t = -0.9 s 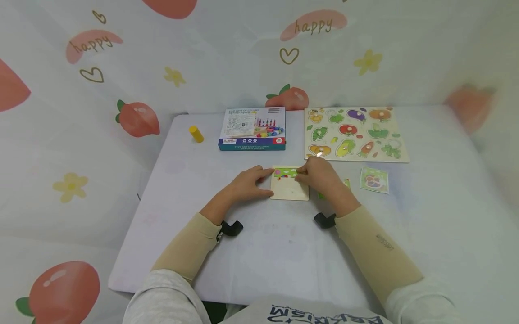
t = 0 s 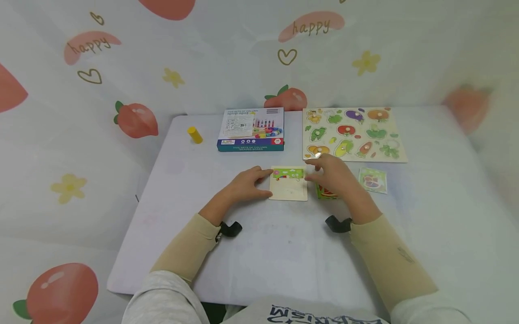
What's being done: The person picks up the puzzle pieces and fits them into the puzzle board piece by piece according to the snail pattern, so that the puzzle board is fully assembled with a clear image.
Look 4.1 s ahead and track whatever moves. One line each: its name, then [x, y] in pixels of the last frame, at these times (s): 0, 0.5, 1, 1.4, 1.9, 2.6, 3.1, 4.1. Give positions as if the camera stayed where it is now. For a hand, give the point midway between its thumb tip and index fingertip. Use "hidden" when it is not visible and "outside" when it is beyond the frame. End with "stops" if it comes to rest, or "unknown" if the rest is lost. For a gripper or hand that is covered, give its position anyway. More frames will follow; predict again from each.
green and red edge jigsaw piece: hidden [322, 184] [322, 183] [322, 183] [323, 182] [318, 169] [302, 167] [281, 178]
right hand: [304, 171] [319, 178] [322, 186] [322, 186] [323, 185] [318, 172] [301, 170] [277, 181]

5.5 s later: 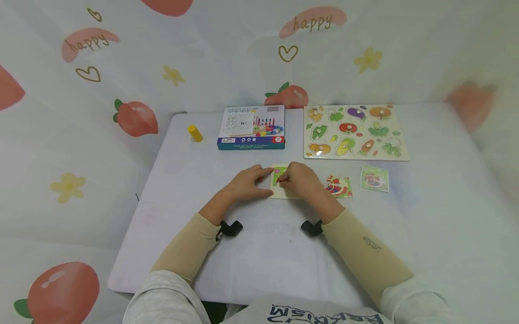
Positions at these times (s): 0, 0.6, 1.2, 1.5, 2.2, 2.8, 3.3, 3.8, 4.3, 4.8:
right hand: [278, 184] [278, 186] [285, 178] [293, 175] [319, 170] [335, 173] [335, 181] stops

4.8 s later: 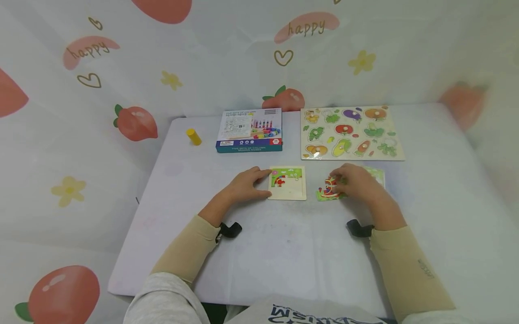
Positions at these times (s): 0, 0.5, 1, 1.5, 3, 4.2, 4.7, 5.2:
red snail-shell center jigsaw piece: [332, 182] [333, 178] [324, 169] [308, 168] [287, 181] stops
right hand: [331, 184] [333, 181] [324, 173] [308, 170] [284, 181] [285, 183] [287, 180] [301, 174]

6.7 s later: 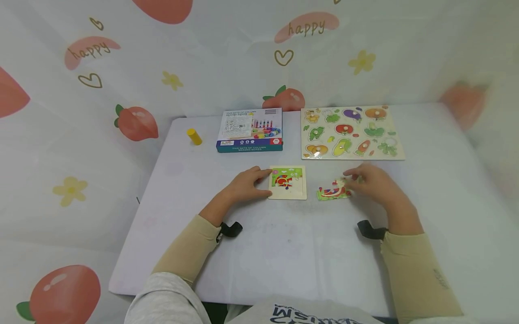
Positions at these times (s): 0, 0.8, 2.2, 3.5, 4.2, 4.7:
green edge jigsaw piece with red tab: [342, 182] [344, 184] [343, 169] [297, 174] [297, 181] [297, 181]
right hand: [343, 182] [345, 188] [346, 173] [298, 174] [297, 182] [296, 184]

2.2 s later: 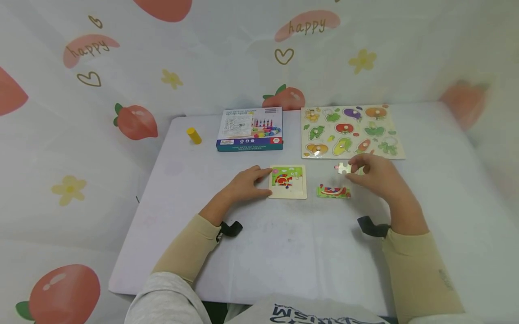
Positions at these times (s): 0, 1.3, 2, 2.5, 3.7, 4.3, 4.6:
green edge jigsaw piece with red tab: [344, 168] [297, 174] [297, 180] stops
right hand: [346, 172] [298, 174] [298, 182] stops

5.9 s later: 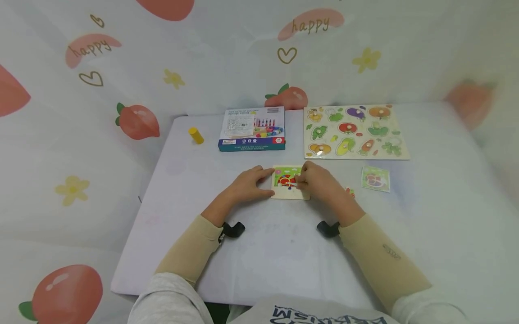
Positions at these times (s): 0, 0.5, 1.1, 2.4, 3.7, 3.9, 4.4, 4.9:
right hand: [296, 186] [295, 184] [295, 187] [300, 186] [293, 183] [293, 183] [296, 179] [309, 176]

